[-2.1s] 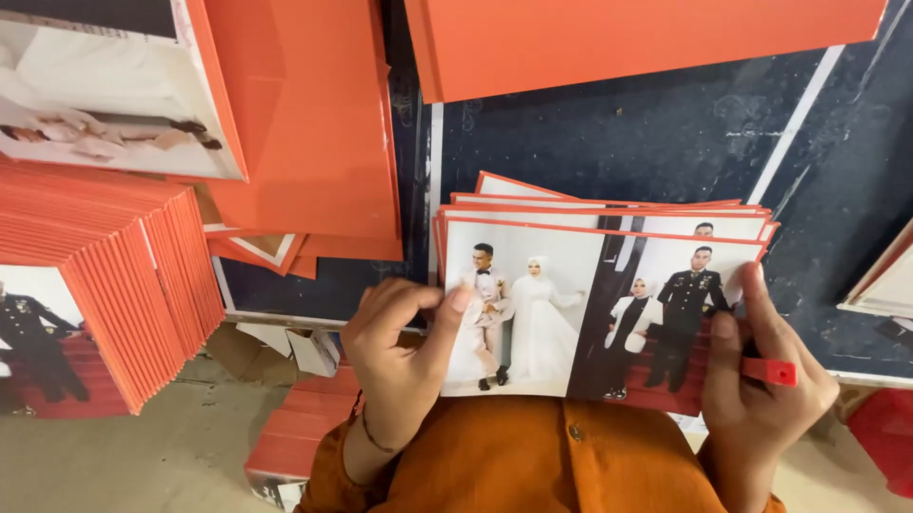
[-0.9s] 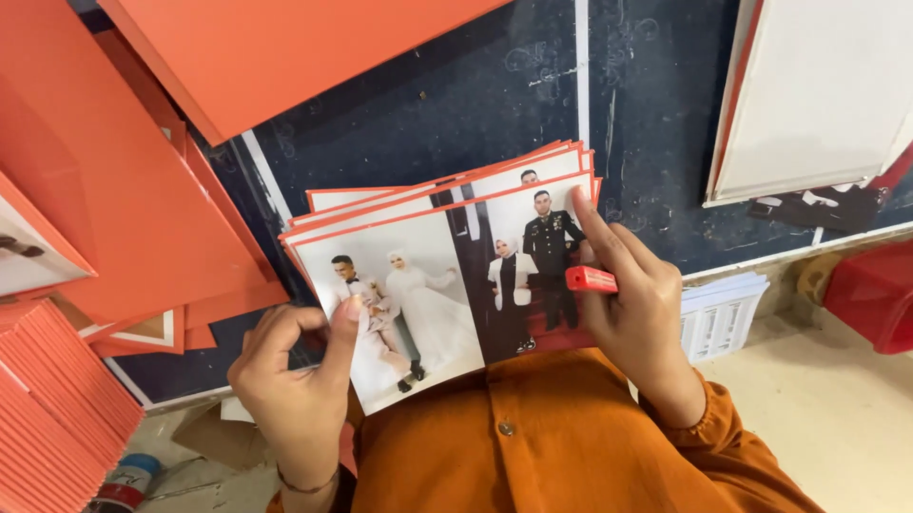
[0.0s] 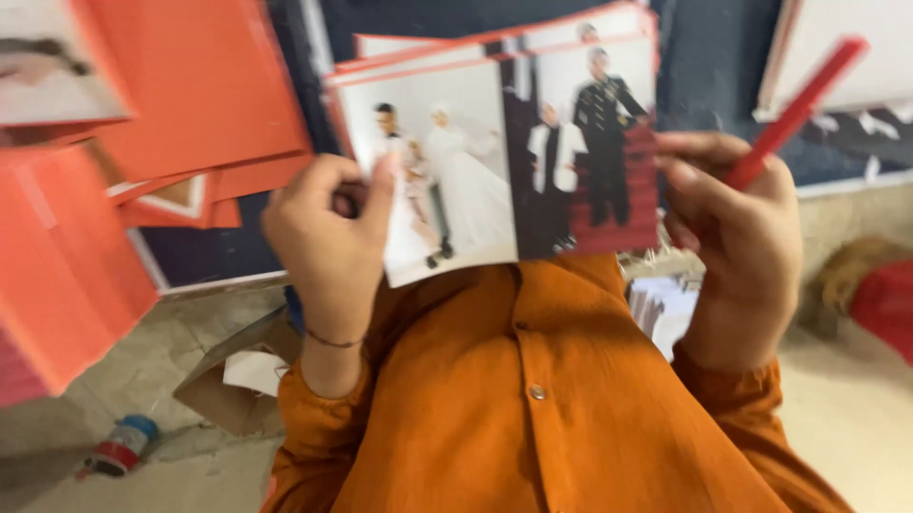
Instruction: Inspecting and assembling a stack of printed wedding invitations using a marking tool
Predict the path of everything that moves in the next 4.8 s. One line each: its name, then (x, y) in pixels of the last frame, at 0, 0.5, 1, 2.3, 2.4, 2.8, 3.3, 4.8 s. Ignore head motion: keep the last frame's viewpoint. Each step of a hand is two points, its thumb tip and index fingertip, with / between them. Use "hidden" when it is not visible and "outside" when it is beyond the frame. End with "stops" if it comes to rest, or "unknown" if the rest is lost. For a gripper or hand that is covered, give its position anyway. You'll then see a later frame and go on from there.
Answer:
red marking tool: (792, 117) (705, 151) (673, 146) (606, 63) (592, 78) (539, 134) (308, 107) (439, 186)
folding wedding invitation with photos: (506, 160) (463, 144) (463, 143) (482, 147) (484, 138) (517, 135) (513, 128) (487, 146)
left hand: (394, 160)/(367, 196) (368, 150)/(343, 191) (369, 149)/(342, 192) (365, 135)/(344, 181) (358, 131)/(337, 182) (401, 195)/(363, 199) (403, 248)/(317, 234) (394, 250)/(354, 227)
right hand: (679, 172)/(664, 145) (632, 215)/(642, 208) (625, 207)/(658, 207) (643, 111)/(632, 84) unknown

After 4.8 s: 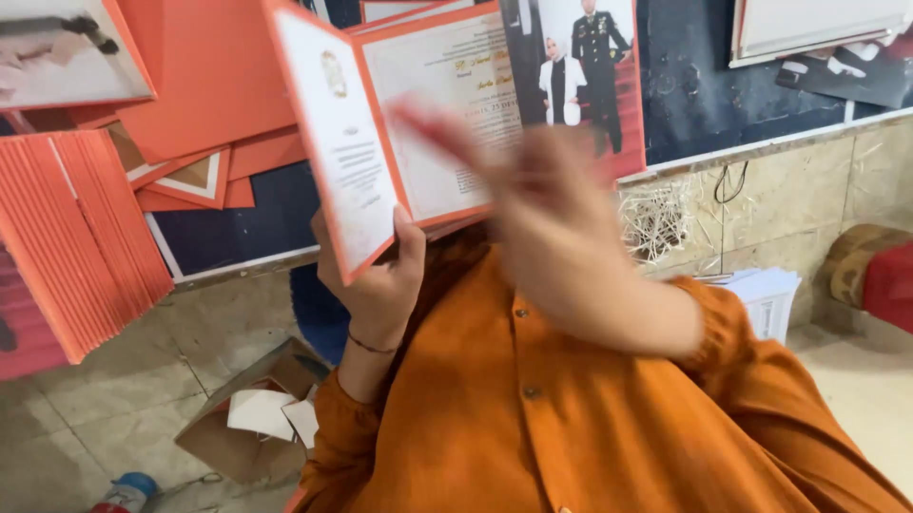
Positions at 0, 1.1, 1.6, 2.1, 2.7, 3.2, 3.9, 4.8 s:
red marking tool: (435, 131) (629, 36) (503, 1) (536, 178) (875, 65) (878, 59) (813, 64) (535, 101)
folding wedding invitation with photos: (478, 114) (495, 115) (492, 116) (500, 103) (506, 90) (506, 90) (506, 90) (503, 82)
left hand: (399, 212)/(362, 183) (396, 218)/(367, 206) (402, 228)/(348, 194) (451, 263)/(412, 129) outside outside outside outside
right hand: (528, 203)/(539, 131) (636, 83)/(642, 21) (522, 81)/(515, 39) (562, 203)/(543, 173) (856, 48)/(864, 42) (855, 44)/(826, 22) (825, 29)/(775, 27) (518, 132)/(506, 79)

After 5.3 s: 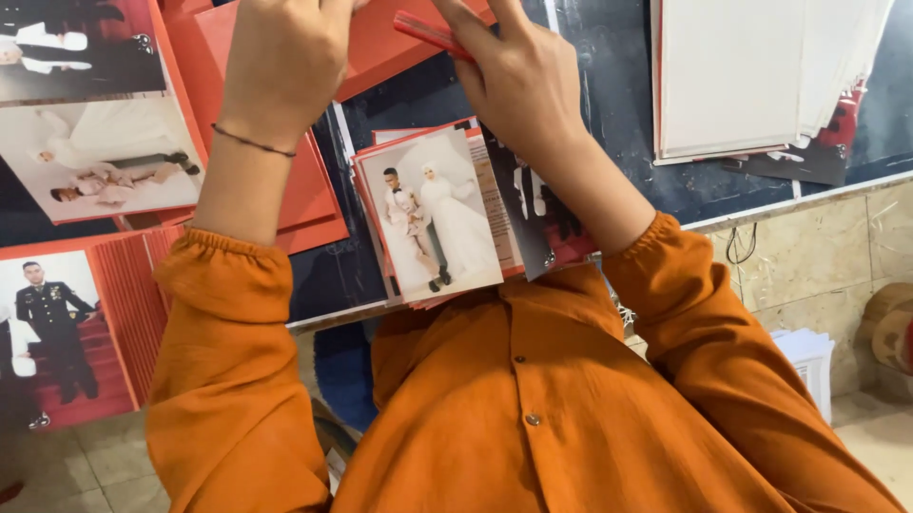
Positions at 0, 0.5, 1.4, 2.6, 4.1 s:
red marking tool: (432, 36) (429, 25) (417, 58) (424, 66) (746, 128)
orange-edged backing board: (374, 31) (394, 36) (392, 27) (184, 67) (441, 237)
folding wedding invitation with photos: (730, 71) (730, 71) (730, 71) (730, 71) (723, 97)
left hand: (342, 5)/outside (376, 5)/(360, 9) (339, 13)/outside (134, 86)/(145, 66) (305, 206)/(341, 240)
right hand: (464, 46)/outside (476, 47)/outside (464, 68)/(446, 17) (460, 79)/(428, 17) (731, 131)/(745, 112)

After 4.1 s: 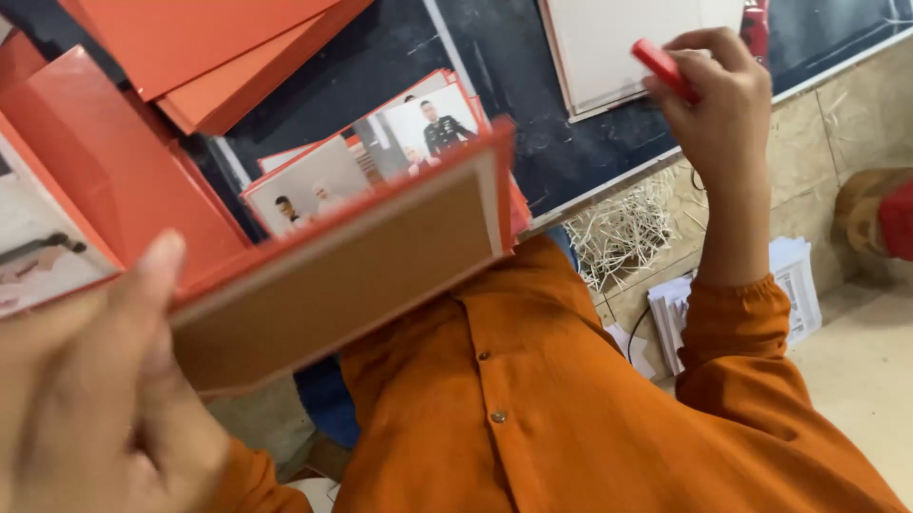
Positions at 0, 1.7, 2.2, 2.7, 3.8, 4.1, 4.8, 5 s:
red marking tool: (665, 70) (581, 243) (430, 332) (780, 167) (642, 172) (672, 247) (538, 200) (522, 188)
orange-edged backing board: (335, 278) (343, 234) (343, 234) (343, 234) (343, 234) (386, 213) (380, 197) (380, 197)
folding wedding invitation with photos: (635, 40) (570, 53) (443, 129) (300, 259) (453, 268) (499, 332) (392, 231) (384, 217)
left hand: (156, 294)/(219, 313) (428, 250)/(447, 207) (363, 276)/(427, 281) (231, 299)/(218, 290) (361, 314)/(277, 251) (421, 258)/(389, 196) (327, 298)/(304, 313) (317, 293)/(303, 308)
right hand: (650, 75)/(661, 53) (607, 188)/(611, 139) (410, 282)/(423, 287) (784, 111)/(785, 121) (616, 220)/(618, 202) (615, 247)/(619, 203) (501, 187)/(500, 135) (486, 168)/(482, 132)

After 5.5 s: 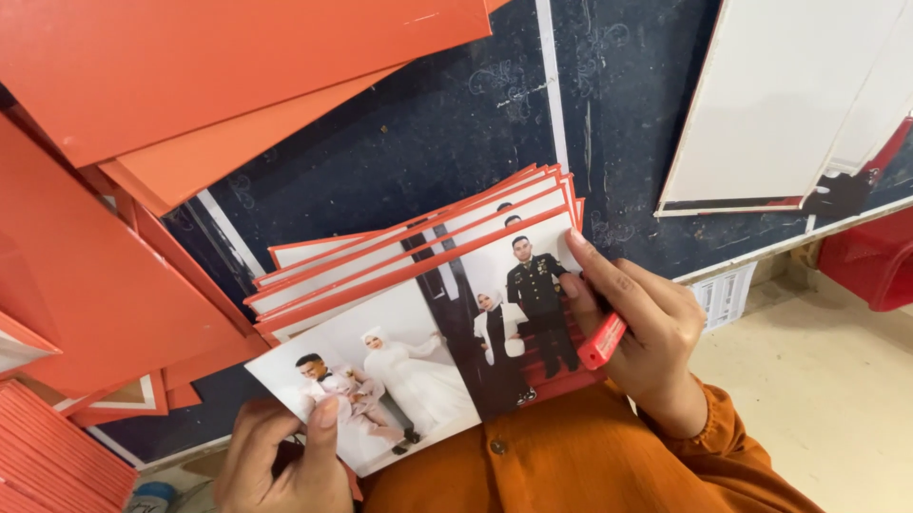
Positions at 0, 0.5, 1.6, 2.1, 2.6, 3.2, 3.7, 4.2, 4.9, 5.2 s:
red marking tool: (602, 341) (596, 340) (631, 302) (612, 302) (588, 313) (703, 306) (646, 289) (625, 301) (605, 344) (573, 317)
folding wedding invitation with photos: (439, 339) (439, 338) (454, 344) (447, 345) (440, 354) (447, 349) (435, 342) (435, 342) (454, 357) (452, 354)
left hand: (334, 403)/(316, 413) (328, 397)/(317, 413) (309, 392)/(307, 426) (311, 383)/(307, 415) (324, 378)/(314, 413) (309, 369)/(312, 408) (294, 379)/(298, 412) (295, 376)/(297, 413) (304, 391)/(291, 424) (301, 390)/(288, 425)
right hand: (565, 276)/(575, 238) (564, 275)/(573, 237) (584, 258)/(588, 223) (576, 258)/(580, 225) (563, 275)/(566, 237) (618, 332)/(601, 306) (587, 346)/(603, 333) (585, 343)/(611, 337) (625, 331)/(577, 324) (585, 336)/(578, 300)

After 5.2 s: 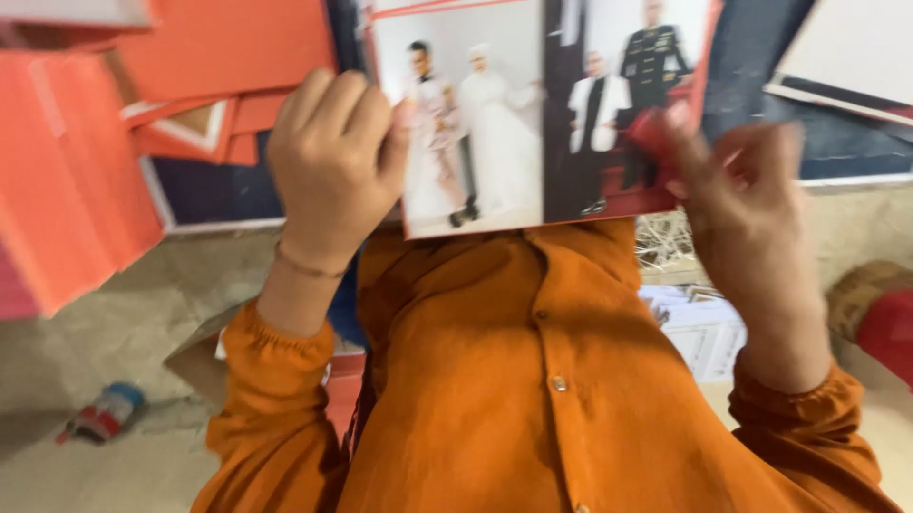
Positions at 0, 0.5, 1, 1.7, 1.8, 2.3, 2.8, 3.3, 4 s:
red marking tool: (656, 135) outside (359, 12) (570, 182) (609, 215) (563, 205) (489, 154) (497, 13) (721, 147)
folding wedding invitation with photos: (542, 117) (530, 89) (525, 85) (528, 119) (529, 132) (539, 129) (504, 146) (481, 147) (562, 104)
left hand: (402, 93)/(379, 124) (395, 96)/(364, 136) (345, 133)/(379, 159) (521, 236)/(489, 120) (515, 227)/(501, 119) (549, 222)/(558, 167) (395, 218)/(323, 163) (404, 227)/(398, 230) (415, 206)/(381, 171)
right hand: (660, 163)/(668, 110) (694, 33)/outside (433, 46)/outside (552, 185)/(628, 112) (633, 183)/(692, 117) (584, 243)/(622, 183) (525, 200)/(525, 134) (519, 69)/outside (723, 177)/(736, 120)

